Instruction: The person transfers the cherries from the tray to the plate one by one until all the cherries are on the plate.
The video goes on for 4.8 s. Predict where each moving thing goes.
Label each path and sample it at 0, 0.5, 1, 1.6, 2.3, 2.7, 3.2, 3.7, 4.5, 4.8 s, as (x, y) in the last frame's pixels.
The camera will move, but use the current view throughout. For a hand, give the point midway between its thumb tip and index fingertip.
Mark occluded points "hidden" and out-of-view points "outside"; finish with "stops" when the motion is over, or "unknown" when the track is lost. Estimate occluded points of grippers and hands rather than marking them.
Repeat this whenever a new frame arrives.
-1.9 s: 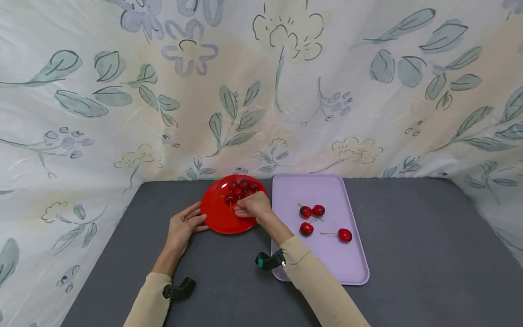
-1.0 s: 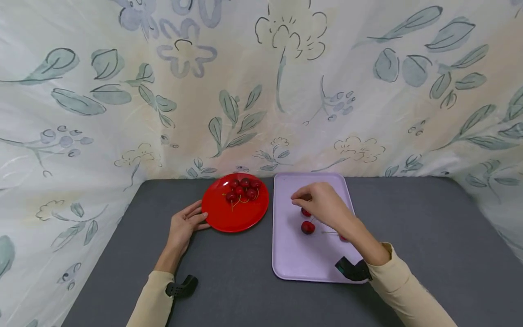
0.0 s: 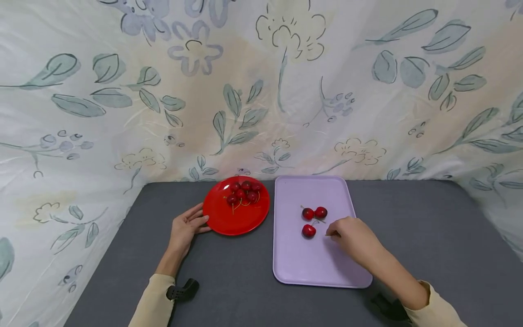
dark red cherry: (334, 236) (328, 235) (303, 217) (268, 209) (246, 204) (245, 203) stops
right hand: (332, 239) (319, 224) (303, 202) (278, 193) (260, 195) (258, 196) (257, 198) (261, 196) (298, 205) (314, 216)

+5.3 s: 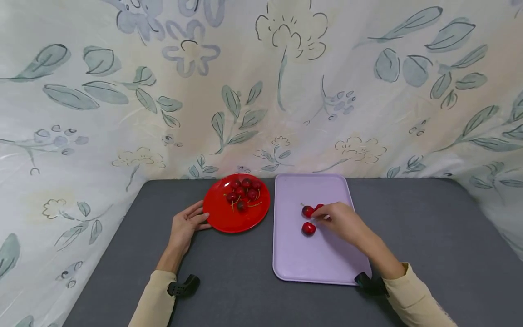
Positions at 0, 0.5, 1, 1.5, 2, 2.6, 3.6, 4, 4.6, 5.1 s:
red cherry: (308, 229) (308, 230) (289, 210) (267, 201) (248, 195) (243, 197) stops
right hand: (318, 223) (318, 225) (303, 214) (279, 206) (257, 200) (253, 201) (268, 198) (319, 208) (328, 224) (328, 221)

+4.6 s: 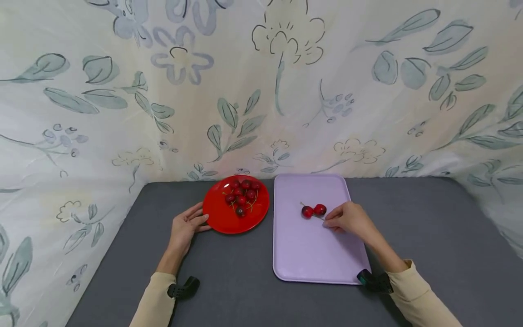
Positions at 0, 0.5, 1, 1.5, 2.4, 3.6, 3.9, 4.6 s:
red cherry: (307, 212) (308, 206) (299, 203) (271, 200) (248, 198) (247, 204) stops
right hand: (327, 224) (327, 222) (315, 216) (286, 212) (263, 209) (277, 197) (296, 188) (308, 199)

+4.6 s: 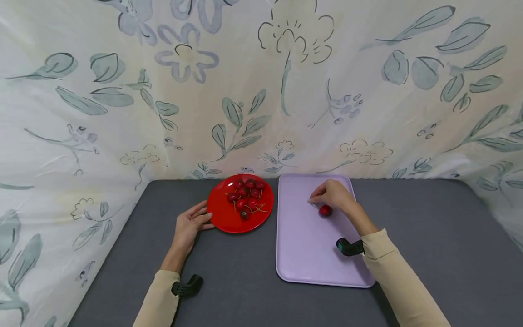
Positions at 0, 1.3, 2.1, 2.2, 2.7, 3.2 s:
red cherry: (325, 211) (298, 198) (263, 201) stops
right hand: (313, 201) (306, 185) (277, 189) (275, 190) (270, 192) (270, 191)

